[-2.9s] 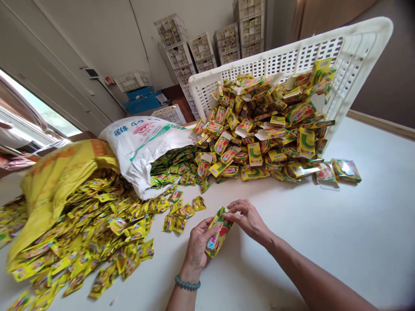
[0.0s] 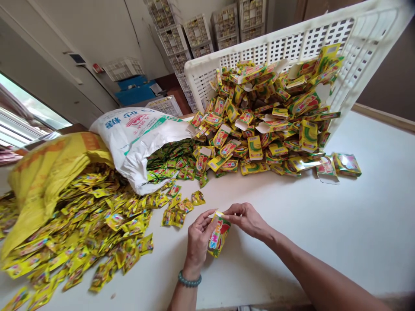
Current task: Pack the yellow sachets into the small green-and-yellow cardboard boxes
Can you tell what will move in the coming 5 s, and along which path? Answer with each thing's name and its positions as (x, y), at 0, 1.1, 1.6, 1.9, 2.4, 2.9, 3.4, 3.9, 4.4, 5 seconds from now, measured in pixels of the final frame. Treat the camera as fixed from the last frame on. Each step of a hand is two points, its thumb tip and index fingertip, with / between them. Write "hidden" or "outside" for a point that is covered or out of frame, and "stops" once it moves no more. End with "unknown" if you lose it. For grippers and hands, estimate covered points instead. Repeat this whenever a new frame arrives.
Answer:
green-and-yellow cardboard box: hidden hidden hidden hidden (212, 214) (193, 276) (181, 296) stops
bunch of green and yellow sachets: hidden hidden hidden hidden hidden (176, 220) (180, 216) (164, 218) (177, 221) (186, 225)
left hand: (217, 220)/(215, 211) (208, 222)/(208, 212) unknown
right hand: (223, 217)/(220, 219) (211, 239)/(204, 228) unknown

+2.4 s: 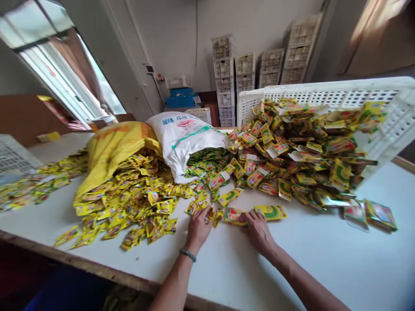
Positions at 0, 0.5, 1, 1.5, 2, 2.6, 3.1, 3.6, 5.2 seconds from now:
green-and-yellow cardboard box: (237, 217) (219, 260) (208, 272) (208, 272) (208, 272) (208, 272) (208, 272) (217, 253) (210, 215)
bunch of green and yellow sachets: hidden (202, 213) (207, 210) (196, 207) (205, 213) (213, 218) (220, 233) (226, 232) hidden
left hand: (209, 220)/(212, 206) (205, 213)/(207, 215) (208, 210)/(209, 213) (196, 207)/(196, 205) (205, 211)/(204, 209) (214, 218)/(212, 217) (209, 209)/(207, 211) (206, 207)/(210, 213) (214, 219)/(216, 214)
right hand: (246, 227)/(240, 219) (237, 252)/(229, 232) (220, 207)/(220, 213) (214, 187)/(216, 192) (210, 202)/(216, 199) (213, 216)/(223, 219) (214, 236)/(215, 236) (219, 238)/(224, 240) unknown

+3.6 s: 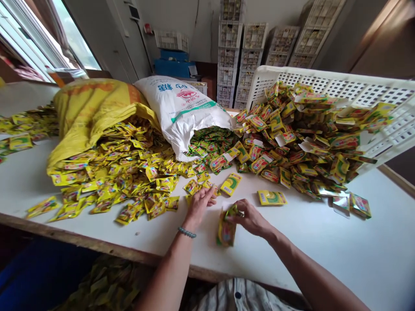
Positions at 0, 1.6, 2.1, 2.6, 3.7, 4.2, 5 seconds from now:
green-and-yellow cardboard box: (226, 230) (220, 195) (220, 200) (219, 205) (220, 209) (220, 209) hidden
left hand: (215, 187)/(215, 193) (223, 199)/(222, 194) unknown

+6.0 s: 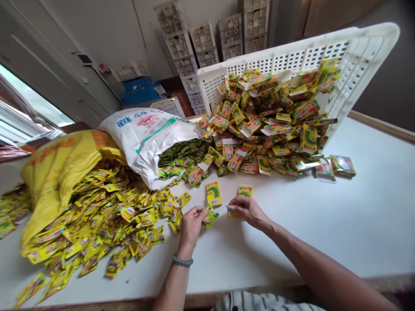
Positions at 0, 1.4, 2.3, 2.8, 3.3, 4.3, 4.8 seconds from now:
green-and-yellow cardboard box: (244, 195) (243, 211) (238, 216) (238, 216) (233, 210) (233, 214) (236, 213)
bunch of green and yellow sachets: (231, 213) (251, 185) (240, 199) hidden hidden hidden hidden
left hand: (210, 208)/(207, 209) (241, 201)/(236, 199) (241, 212)/(237, 205) (239, 209)/(235, 203) (231, 198)/(217, 190) (227, 201)/(218, 197) (228, 204)/(223, 197)
right hand: (227, 207)/(229, 209) (249, 186)/(250, 183) (238, 200)/(236, 198) (235, 202)/(234, 205) (234, 199)/(234, 196) (230, 207)/(227, 200) (235, 200)/(231, 202)

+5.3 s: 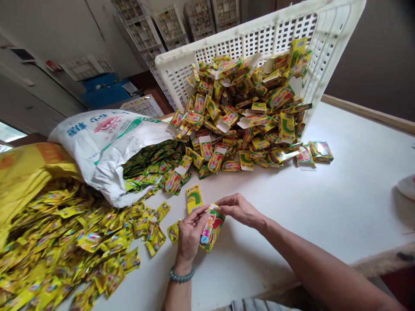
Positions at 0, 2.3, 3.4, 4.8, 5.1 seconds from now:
green-and-yellow cardboard box: (194, 199) (194, 199) (194, 199) (206, 214) (197, 222)
bunch of green and yellow sachets: hidden hidden (202, 217) (219, 192) (218, 192)
left hand: (208, 214)/(209, 207) outside (184, 232)/(177, 235) (212, 218)/(199, 206) (202, 220)/(200, 208)
right hand: (214, 210)/(208, 209) (168, 200)/(169, 190) (197, 220)/(202, 214) (218, 191)/(225, 192) (219, 188)/(224, 189)

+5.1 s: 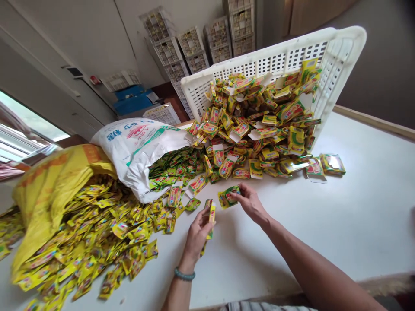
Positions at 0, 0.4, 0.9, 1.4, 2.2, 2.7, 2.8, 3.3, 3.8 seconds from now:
green-and-yellow cardboard box: (208, 223) (210, 228) (214, 233) (216, 235) (215, 236) (216, 238) (215, 239) (207, 231) (209, 236)
bunch of green and yellow sachets: (229, 197) (225, 201) (226, 210) (223, 213) (220, 217) hidden hidden hidden hidden
left hand: (213, 221)/(211, 209) (214, 226)/(213, 220) (217, 232)/(214, 217) (218, 226)/(216, 215) (217, 229)/(215, 217) (218, 228)/(217, 218) (218, 228)/(216, 218) (205, 222)/(197, 213) (203, 222)/(198, 216)
right hand: (230, 193)/(234, 194) (225, 200)/(230, 201) (224, 208)/(228, 207) (222, 213)/(223, 212) (220, 214)/(220, 215) (221, 220)/(213, 210) (220, 223)/(210, 211) (210, 219)/(211, 217) (210, 219)/(209, 224)

